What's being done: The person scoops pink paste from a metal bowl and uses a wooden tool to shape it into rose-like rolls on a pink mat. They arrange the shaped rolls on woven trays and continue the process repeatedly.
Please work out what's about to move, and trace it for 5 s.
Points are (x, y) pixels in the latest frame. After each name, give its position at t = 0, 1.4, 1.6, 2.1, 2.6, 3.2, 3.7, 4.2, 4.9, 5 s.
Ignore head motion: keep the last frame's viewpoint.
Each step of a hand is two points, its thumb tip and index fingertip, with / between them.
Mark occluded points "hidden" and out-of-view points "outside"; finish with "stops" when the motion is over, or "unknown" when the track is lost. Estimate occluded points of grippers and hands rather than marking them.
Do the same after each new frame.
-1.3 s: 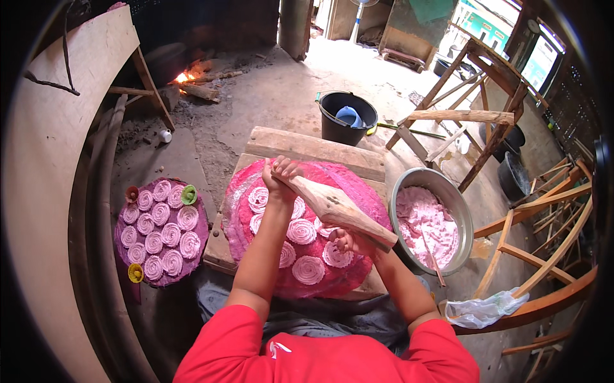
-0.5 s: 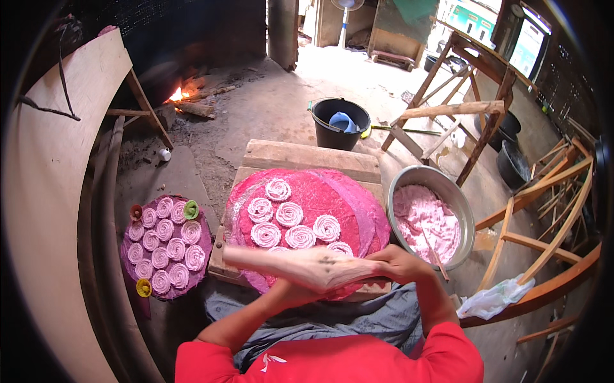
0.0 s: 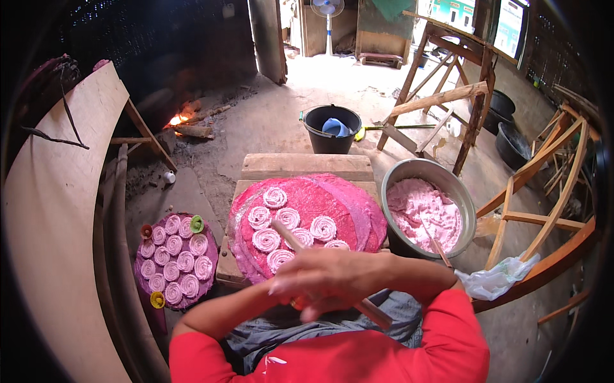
wooden press plunger: hidden hidden hidden (237, 201) (220, 208) (210, 214) (227, 232) (217, 223) (272, 199) (277, 212)
wooden press base with brass barrel: (331, 278) (265, 188) (277, 199) (309, 203) (301, 201) (288, 201) (287, 182) (265, 167) (260, 155) (241, 144)
flat wooden spatula: (437, 245) (462, 240) (429, 238) (425, 206) (370, 212) (365, 205) (318, 168) (305, 185) (423, 218) (426, 222)
left hand: (334, 296)/(338, 286) (278, 192)/(266, 178) (292, 204)/(279, 192) (318, 209)/(305, 190) (307, 201)/(296, 186) (293, 195)/(279, 181) (299, 180)/(291, 174) (277, 157)/(271, 155) (270, 153)/(266, 153) (264, 153)/(260, 151)
right hand: (307, 295)/(280, 266) (445, 235)/(445, 237) (430, 241)/(431, 242) (446, 220)/(446, 224) (351, 217)/(341, 201) (343, 211)/(331, 197) (335, 189)/(328, 192) (332, 216)/(321, 189) (415, 210)/(421, 207) (395, 212)/(399, 204)

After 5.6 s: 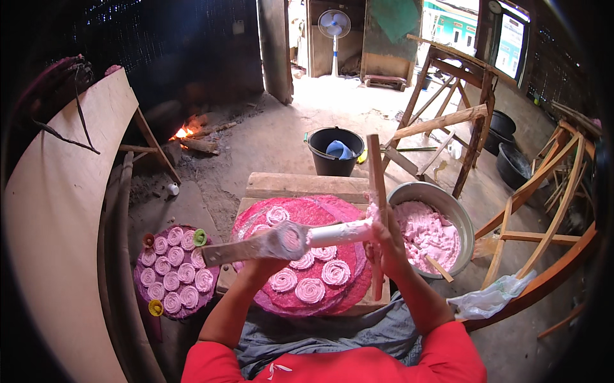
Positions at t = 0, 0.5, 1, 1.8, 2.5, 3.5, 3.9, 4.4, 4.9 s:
wooden press plunger: (376, 222) (319, 246) (359, 196) (332, 180) (332, 182) (336, 187) (313, 181) (312, 177) (306, 178)
wooden press base with brass barrel: (286, 240) (309, 276) (326, 225) (321, 196) (319, 195) (323, 203) (307, 196) (306, 191) (293, 186)
left hand: (297, 241)/(290, 235) (330, 293)/(330, 283) (283, 158)/(312, 131) (274, 159)/(286, 153) (271, 150)/(282, 146) (260, 157)/(269, 154) (252, 160)/(268, 155) (248, 158)/(259, 154) (244, 156)/(254, 155)
right hand: (370, 228)/(367, 210) (331, 284)/(329, 231) (396, 222)/(345, 261) (353, 188)/(351, 209) (350, 190)/(352, 212) (342, 200)/(331, 205) (327, 178)/(325, 199) (326, 174)/(336, 196) (321, 178)/(336, 200)

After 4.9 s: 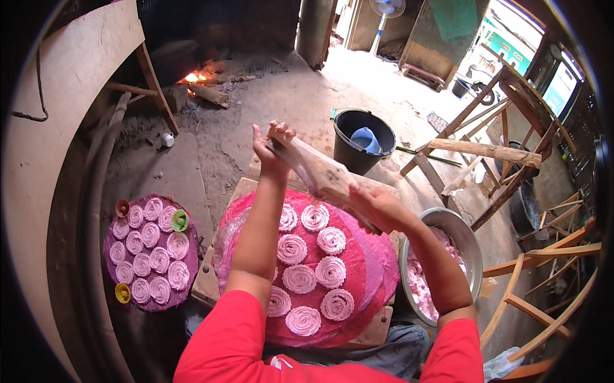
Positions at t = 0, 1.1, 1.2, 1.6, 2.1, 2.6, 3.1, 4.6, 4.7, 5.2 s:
wooden press plunger: (331, 177) (292, 201) (289, 208) (364, 186) (373, 201) stops
wooden press base with brass barrel: (313, 184) (265, 208) (258, 210) (354, 191) (363, 205) stops
pink mat with rose-shaped rolls: (303, 275) (303, 275) (303, 275) (303, 275) (299, 274) (298, 273) (317, 271) (311, 261) stops
left hand: (255, 126)/(269, 128) (187, 132)/(199, 145) (178, 131)/(200, 145) (220, 214)/(222, 208) (222, 270)/(218, 261) (232, 250)/(225, 250) (229, 244)/(223, 240) unknown
right hand: (355, 188)/(364, 219) (322, 199)/(315, 208) (332, 212)/(314, 227) (365, 219)/(388, 208) (362, 240)/(365, 235) (354, 249)/(357, 247) (373, 244)/(374, 242) (372, 251)/(374, 252) stops

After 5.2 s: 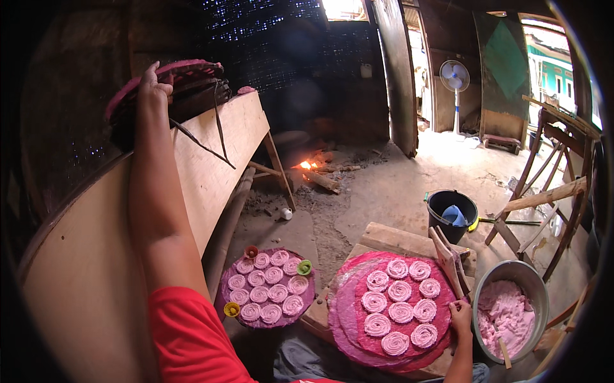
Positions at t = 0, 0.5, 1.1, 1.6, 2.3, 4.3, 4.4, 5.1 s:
round woven bamboo tray: (178, 77) (174, 80) (178, 75) (169, 44) (62, 158) (280, 323) (279, 327) (308, 333)
stack of empty pink mats: (144, 79) (148, 78) (152, 64) (149, 29) (49, 183) hidden hidden hidden
left hand: (156, 61)/(160, 70) (154, 72)/(157, 69) (160, 65)/(153, 62) (152, 30)/(142, 31) (82, 95)/(67, 127) (197, 341)/(200, 313) (196, 341)/(198, 314) (240, 349)/(246, 327)
right hand: (451, 304)/(452, 306) (451, 304)/(453, 306) (451, 303)/(452, 306) (451, 302)/(452, 304) (451, 299)/(451, 301) (380, 339)/(386, 339) (381, 338)/(387, 338) (383, 319)/(388, 319)

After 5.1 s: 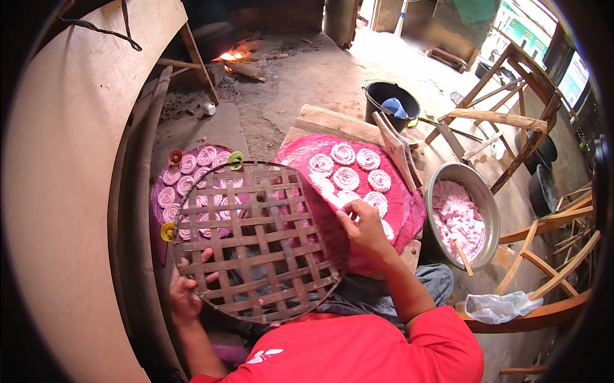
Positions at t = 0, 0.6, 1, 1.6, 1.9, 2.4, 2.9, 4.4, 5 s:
pink mat with rose-shaped rolls: (347, 196) (311, 222) (297, 224) (235, 198) (209, 189) (209, 186) (209, 188) (212, 178) (207, 175)
round woven bamboo tray: (257, 241) (295, 233) (292, 230) (237, 201) (210, 192) (210, 188) (209, 190) (212, 180) (207, 177)
left hand: (191, 284)/(188, 253) (246, 279)/(244, 257) (226, 266)/(244, 254) (175, 255)/(189, 239) (163, 244)/(172, 230) (168, 230)/(178, 237) (165, 233)/(172, 241) (193, 215)/(199, 213) (183, 224)/(178, 230)
right hand: (339, 213)/(344, 214) (261, 244)/(266, 241) (238, 251)/(242, 245) (342, 181)/(343, 169) (276, 150)/(274, 145) (265, 156)/(263, 148) (265, 162)/(265, 153) (267, 159)/(269, 154) (266, 159)/(262, 154)

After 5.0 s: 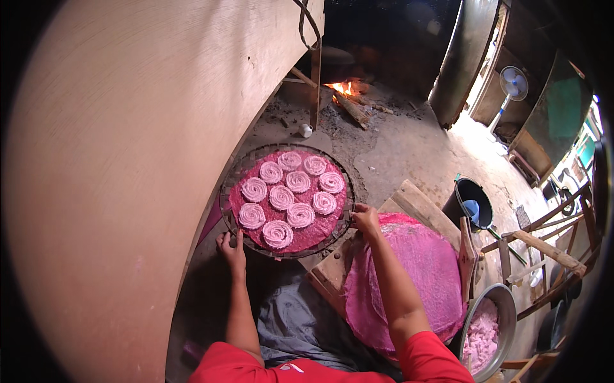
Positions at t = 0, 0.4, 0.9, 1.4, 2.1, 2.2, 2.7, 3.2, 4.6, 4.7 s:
left hand: (240, 231)/(230, 232) (239, 224)/(229, 226) (239, 224)/(231, 225) (230, 222)/(236, 231) (233, 225)/(227, 220) (237, 227)/(228, 219) (254, 236)/(245, 224) (308, 237)/(306, 233) outside outside
right hand: (351, 213)/(349, 206) (348, 210)/(345, 206) (350, 209)/(348, 207) (351, 209)/(352, 202) (350, 211)/(352, 203) (349, 211)/(352, 202) (370, 242)/(371, 236) (412, 307)/(411, 305) (402, 308)/(402, 307) (402, 308)/(402, 307)

